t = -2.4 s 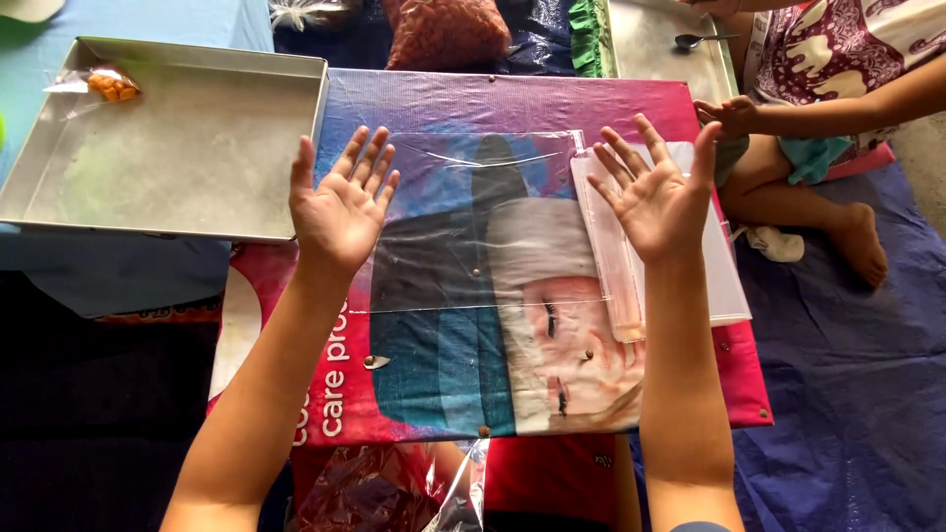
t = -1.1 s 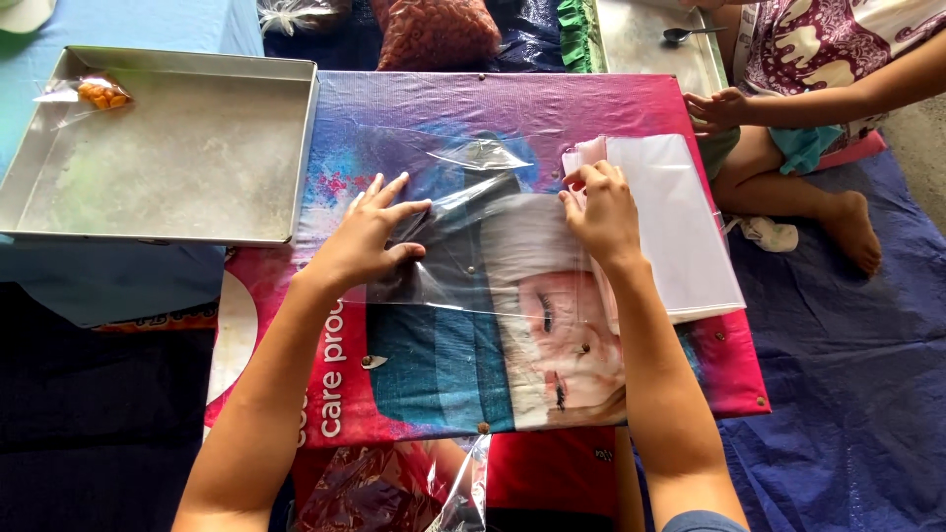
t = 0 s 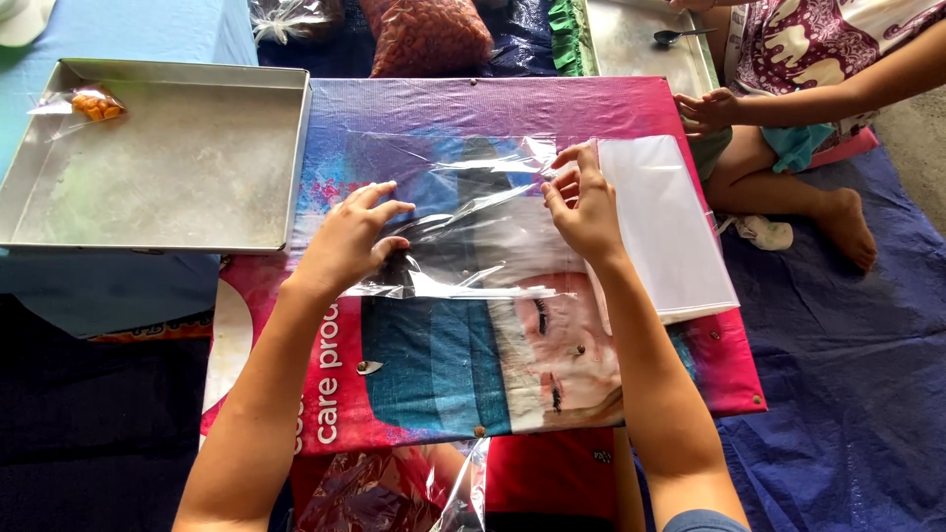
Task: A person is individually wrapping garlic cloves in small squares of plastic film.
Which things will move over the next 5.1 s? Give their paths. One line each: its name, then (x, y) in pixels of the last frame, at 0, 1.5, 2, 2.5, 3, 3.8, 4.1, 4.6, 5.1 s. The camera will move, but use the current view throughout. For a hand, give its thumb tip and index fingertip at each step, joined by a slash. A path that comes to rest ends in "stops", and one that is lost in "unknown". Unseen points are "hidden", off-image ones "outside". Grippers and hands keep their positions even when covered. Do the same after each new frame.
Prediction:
left hand: (405, 246)/(411, 213) (401, 233)/(397, 229) stops
right hand: (546, 188)/(555, 167) (507, 218)/(501, 200) (507, 223)/(500, 199) (508, 223)/(499, 201) (508, 223)/(501, 201) stops

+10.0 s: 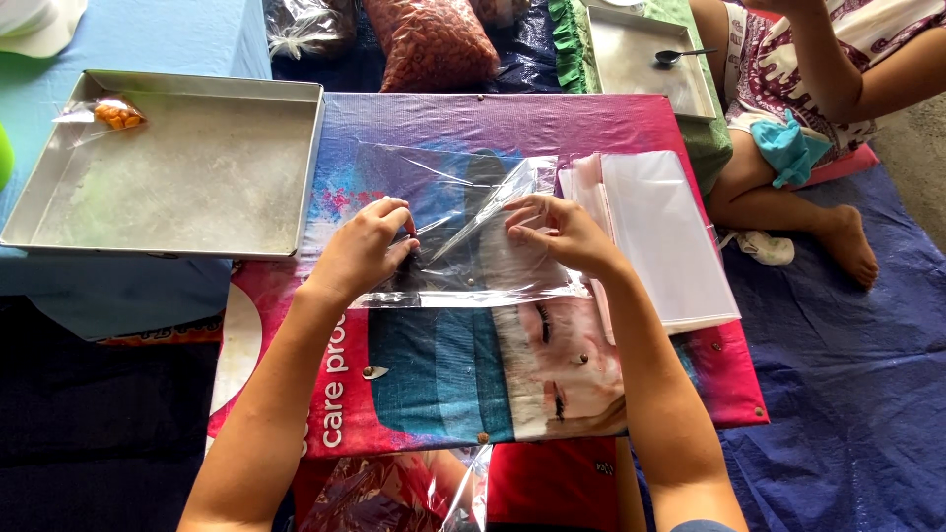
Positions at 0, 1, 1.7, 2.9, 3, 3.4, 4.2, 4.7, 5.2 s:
right hand: (512, 231)/(506, 212) (508, 231)/(507, 219) (511, 225)/(506, 217) (546, 187)/(545, 190) (550, 182)/(549, 186) (554, 177)/(562, 173) (547, 191)/(561, 171) stops

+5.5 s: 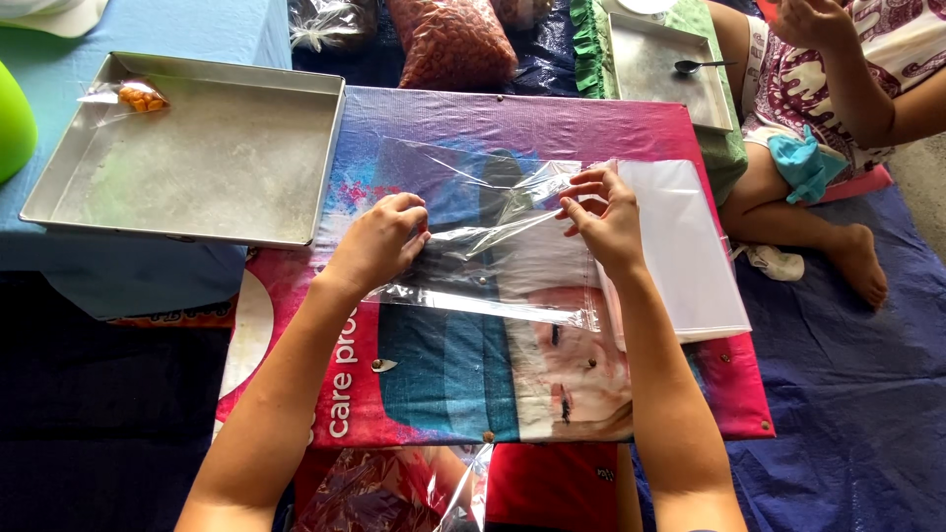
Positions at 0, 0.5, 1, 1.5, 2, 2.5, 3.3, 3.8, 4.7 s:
small packet of orange pieces: hidden hidden hidden hidden hidden hidden (156, 217) (195, 216) (240, 215)
left hand: (423, 238)/(423, 228) (423, 238)/(423, 229) (423, 237)/(421, 231) (423, 240)/(421, 232) (421, 241)/(418, 230) (418, 236)/(418, 215) (337, 191)/(333, 161) (205, 261)/(190, 183) (228, 209)/(214, 206)

